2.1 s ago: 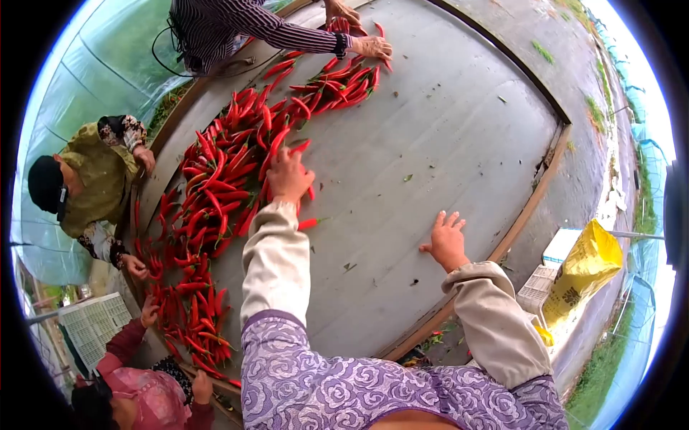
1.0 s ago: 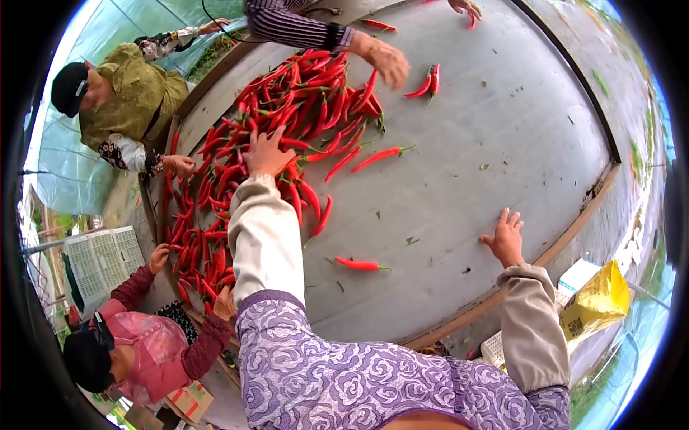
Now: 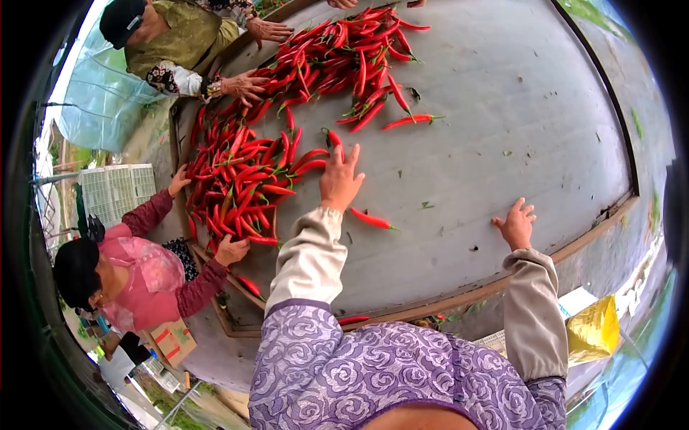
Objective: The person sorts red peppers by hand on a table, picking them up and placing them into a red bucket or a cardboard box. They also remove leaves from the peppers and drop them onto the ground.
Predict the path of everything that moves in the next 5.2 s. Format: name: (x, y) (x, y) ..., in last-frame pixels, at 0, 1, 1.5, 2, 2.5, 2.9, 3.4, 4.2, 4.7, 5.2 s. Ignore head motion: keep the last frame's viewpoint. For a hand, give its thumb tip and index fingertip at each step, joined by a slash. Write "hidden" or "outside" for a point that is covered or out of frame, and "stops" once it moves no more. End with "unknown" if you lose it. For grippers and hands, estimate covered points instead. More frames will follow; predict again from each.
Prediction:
pile of red peppers: (253, 134) (300, 86) (264, 125) (262, 141) (258, 134) (261, 122) (261, 116) (255, 139) stops
red pepper with green stem: (371, 219) (371, 219) (371, 219) (359, 210) (328, 181) (294, 206) hidden hidden hidden hidden
left hand: (356, 174)/(352, 148) (391, 116)/(387, 102) (275, 183)/(276, 174) (348, 215)/(351, 210) (320, 163)/(327, 142) (279, 164)/(271, 155) (302, 107)/(298, 109) (284, 309)/(285, 307) (425, 330)/(427, 325) (331, 298)/(332, 297)

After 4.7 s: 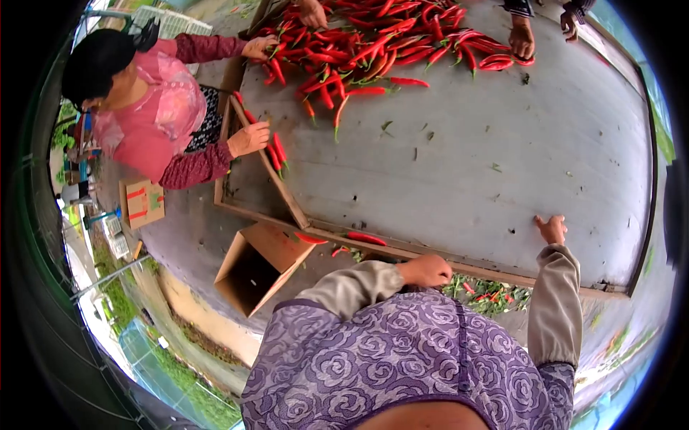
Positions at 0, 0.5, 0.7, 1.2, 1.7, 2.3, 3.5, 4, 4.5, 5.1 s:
left hand: (441, 282)/(443, 279) (360, 206)/(360, 206) (358, 216)/(359, 216) (359, 215)/(359, 215) (387, 265)/(382, 249) (392, 285)/(392, 282) (365, 312)/(368, 314) (421, 348)/(420, 356) (385, 331)/(388, 333) (352, 280)/(355, 283)
right hand: (536, 218)/(565, 217) (534, 220)/(562, 220) (535, 220)/(565, 220) (537, 218)/(565, 221) (549, 239)/(564, 231) (519, 287)/(526, 283) (447, 237)/(447, 227) (441, 273)/(438, 262) (385, 267)/(376, 248) (344, 243)/(333, 227)

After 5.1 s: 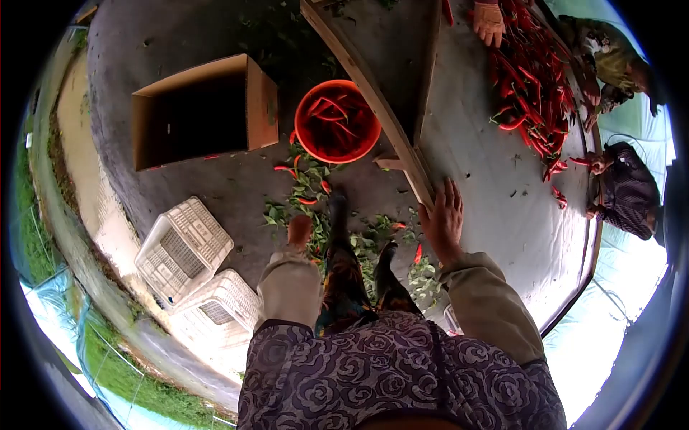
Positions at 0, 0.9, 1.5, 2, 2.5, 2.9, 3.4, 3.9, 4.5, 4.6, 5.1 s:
long red pepper: hidden hidden hidden (498, 311) (497, 375) (496, 329) hidden hidden hidden hidden hidden
left hand: (311, 220)/(311, 226) (320, 154)/(320, 153) (324, 213)/(317, 220) (312, 279)/(313, 281) (482, 384)/(477, 368) (472, 352)/(471, 333) (358, 303)/(358, 303) (324, 255)/(324, 258) (309, 148)/(306, 157) (309, 146)/(306, 154) (309, 142)/(310, 144)
right hand: (425, 206)/(439, 184) (425, 206)/(439, 197) (450, 205)/(453, 201) (524, 281)/(531, 278) (539, 349)/(532, 360) (511, 335)/(491, 330) (449, 248)/(467, 225) (436, 223)/(455, 200) (434, 221)/(450, 192) stops

